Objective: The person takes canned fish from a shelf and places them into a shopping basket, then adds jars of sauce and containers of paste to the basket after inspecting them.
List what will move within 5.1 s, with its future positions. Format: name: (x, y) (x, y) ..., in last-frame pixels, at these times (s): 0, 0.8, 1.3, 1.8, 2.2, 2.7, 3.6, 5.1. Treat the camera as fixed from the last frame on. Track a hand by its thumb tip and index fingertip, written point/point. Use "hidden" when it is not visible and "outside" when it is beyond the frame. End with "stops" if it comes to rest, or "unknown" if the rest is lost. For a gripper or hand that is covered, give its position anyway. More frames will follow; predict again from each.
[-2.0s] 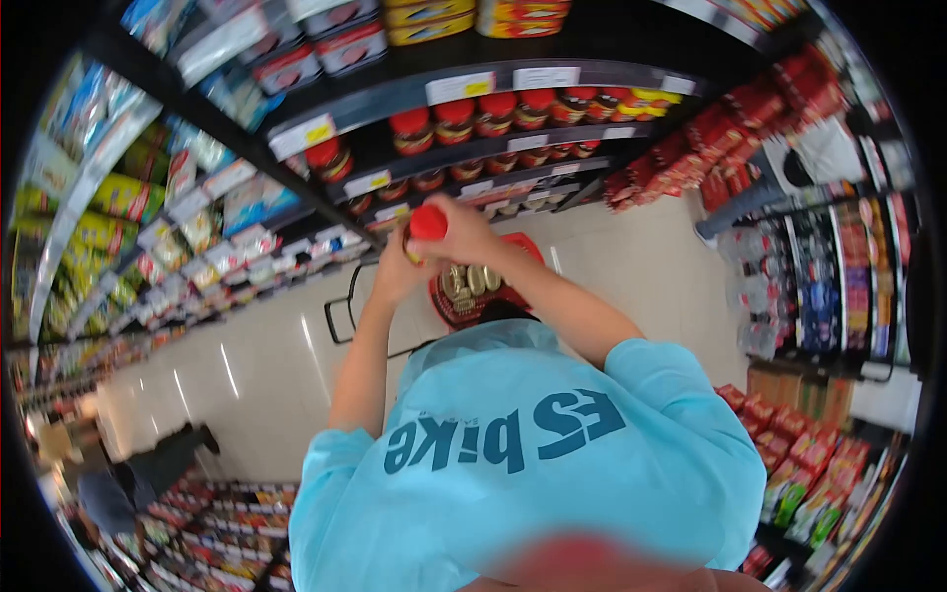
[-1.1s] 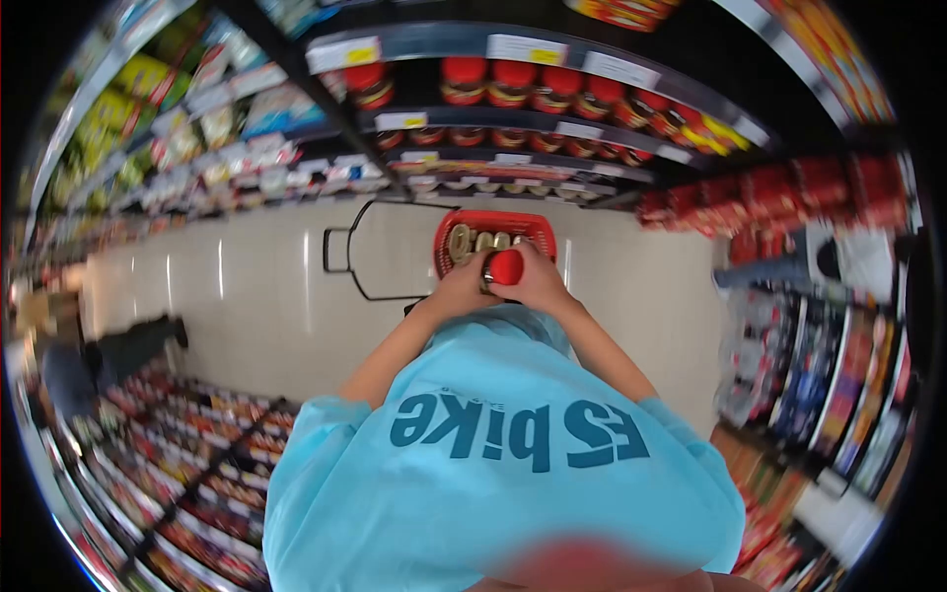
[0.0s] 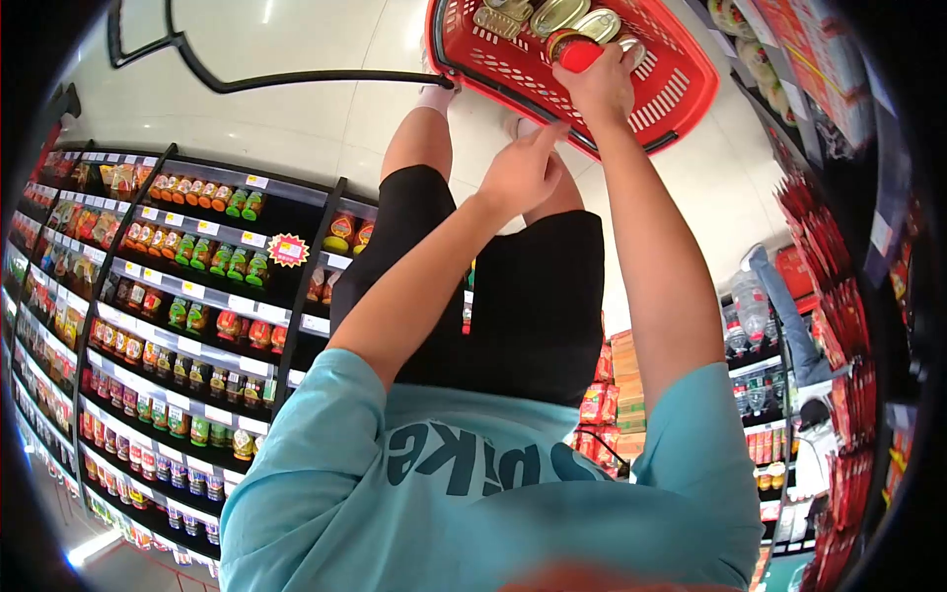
red-lidded sauce jar: (574, 53) (575, 4) (585, 15) stops
left hand: (550, 163)/(557, 126) (546, 169)/(554, 138) (536, 177)/(540, 155) (548, 202)/(594, 90) unknown
right hand: (555, 68)/(607, 53) (560, 19)/(608, 6) (576, 82)/(635, 63) (619, 198)/(741, 125) unknown

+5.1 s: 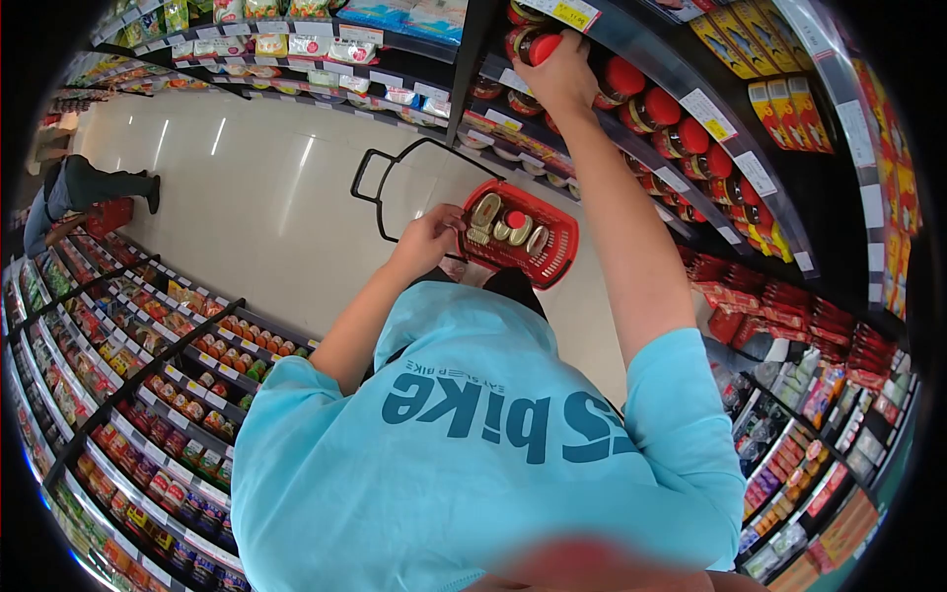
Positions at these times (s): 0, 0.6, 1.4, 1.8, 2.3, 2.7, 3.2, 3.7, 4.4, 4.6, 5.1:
red-lidded sauce jar: (536, 47) (530, 187) (589, 267) (631, 294) (647, 319) (649, 319) (664, 319) (670, 320) (677, 312) (673, 308) (656, 303)
left hand: (450, 232)/(460, 214) (531, 195)/(521, 153) (595, 247)/(588, 234) (626, 271)/(623, 253) (635, 279)/(648, 289) (637, 288)/(649, 294) (675, 324)/(667, 291) (683, 334)/(670, 292) (678, 356)/(703, 299) (678, 355)/(702, 297) (680, 322)/(658, 269)
right hand: (514, 60)/(567, 36) (523, 206)/(543, 181) (622, 257)/(608, 255) (664, 283)/(652, 278) (665, 336)/(683, 302) (666, 336)/(682, 302) (697, 300)/(681, 293) (701, 299)/(680, 295) (682, 284)/(658, 272) (670, 282)/(645, 274) (682, 284)/(656, 286)

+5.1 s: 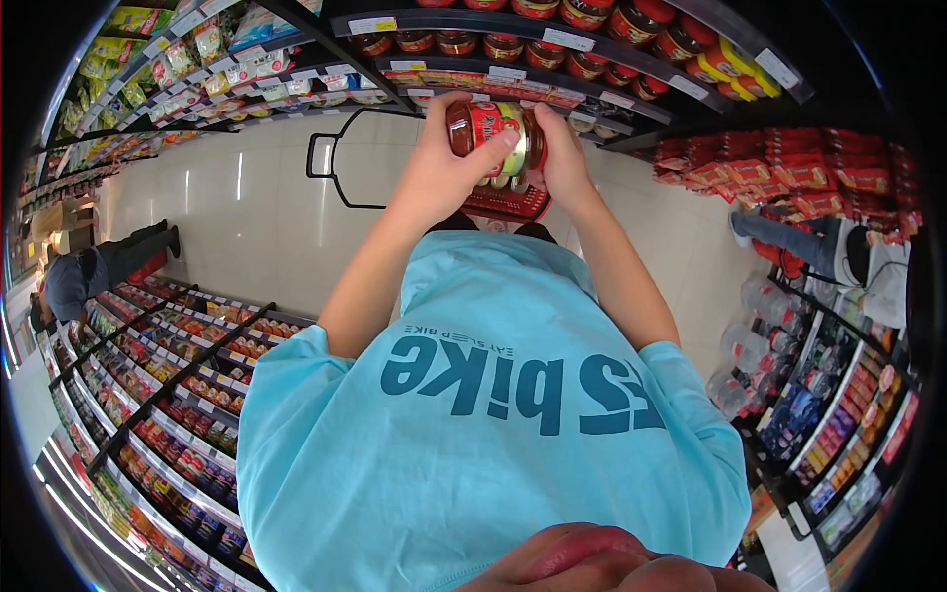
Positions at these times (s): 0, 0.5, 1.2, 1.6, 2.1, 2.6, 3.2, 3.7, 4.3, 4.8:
red-lidded sauce jar: (494, 138) (508, 134) (497, 144) (508, 175) (505, 173) (502, 163) stops
left hand: (512, 139)/(473, 98) (524, 147)/(479, 101) (499, 149)/(476, 116) (485, 202)/(471, 183) (486, 211)/(483, 202) (477, 183)/(471, 172) (468, 206)/(463, 193) (450, 201)/(445, 190) (477, 129)/(464, 97) (435, 20)/outside
right hand: (537, 108)/(512, 127) (552, 101)/(522, 112) (522, 125)/(519, 134) (502, 183)/(525, 160) (500, 184)/(516, 166) (496, 171)/(511, 155) (503, 188)/(523, 177) (530, 205)/(553, 193) (545, 166)/(574, 145) (474, 19)/outside

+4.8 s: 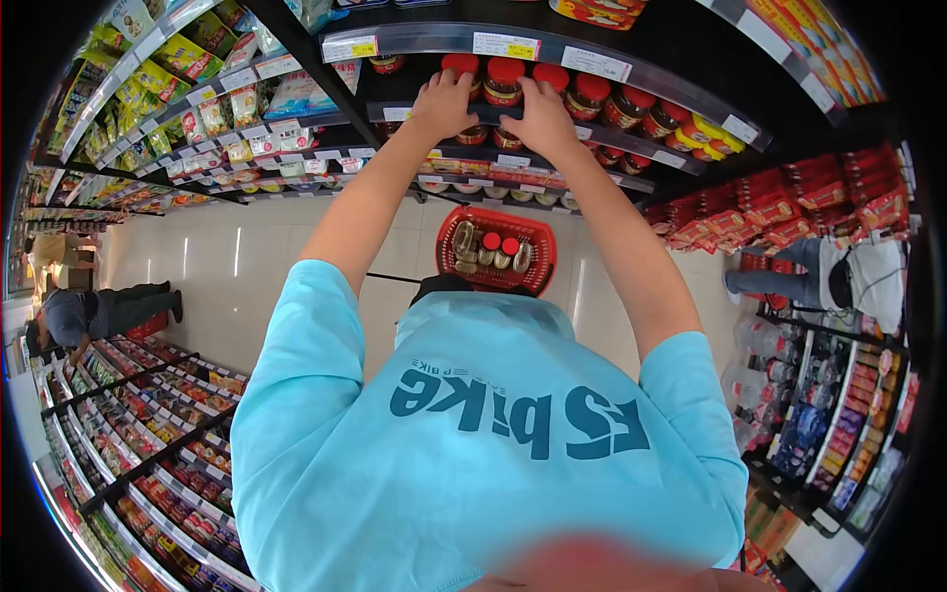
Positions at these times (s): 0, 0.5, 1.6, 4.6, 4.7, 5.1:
red-lidded sauce jar: (460, 74) (461, 82) (461, 91) stops
left hand: (470, 117)/(469, 75) (473, 89)/(469, 48) (471, 89)/(476, 63) (467, 94)/(474, 73) stops
right hand: (506, 119)/(524, 78) (480, 84)/(494, 50) (486, 92)/(486, 69) unknown

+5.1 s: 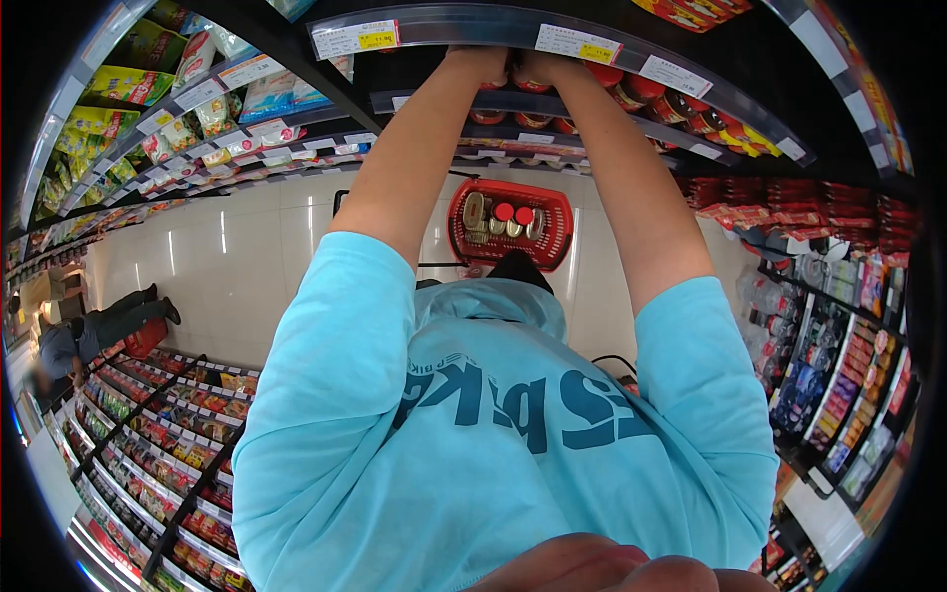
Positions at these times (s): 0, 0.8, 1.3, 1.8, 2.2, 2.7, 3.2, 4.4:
left hand: (500, 77)/(501, 48) (503, 73)/(505, 37) (505, 72)/(508, 31) (504, 70)/(508, 24) (498, 74)/(511, 30) (504, 60)/(512, 26) (503, 65)/(511, 30) (500, 82)/(503, 39)

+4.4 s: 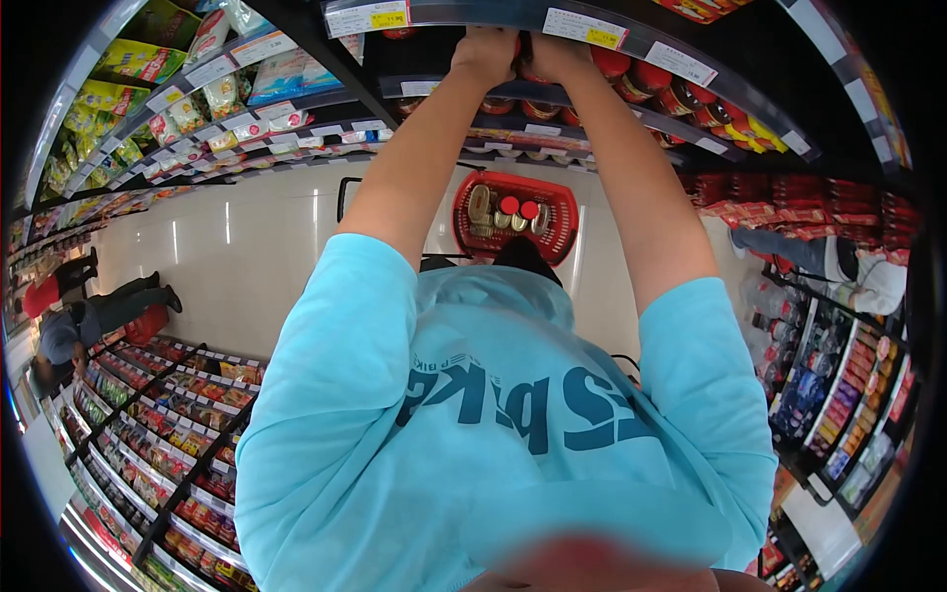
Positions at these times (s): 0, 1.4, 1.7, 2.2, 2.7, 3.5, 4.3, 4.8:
red-lidded sauce jar: (502, 56) (513, 180) (545, 205) (553, 238) (589, 229) (640, 268) (586, 261) (521, 258)
red-lidded sauce jar: (536, 62) (605, 194) (627, 218) (670, 250) (688, 265) (680, 261) (649, 247) (582, 262)
left hand: (508, 68)/(512, 26) (519, 201)/(496, 150) (550, 224)/(531, 168) (503, 247)/(559, 200) (543, 238)/(596, 210) (655, 288)/(617, 232) (600, 273)/(566, 235) (524, 252)/(505, 251)
right hand: (524, 61)/(527, 21) (609, 210)/(621, 169) (628, 236)/(637, 191) (704, 266)/(652, 220) (719, 285)/(671, 235) (712, 273)/(686, 245) (643, 251)/(668, 231) (581, 257)/(590, 248)

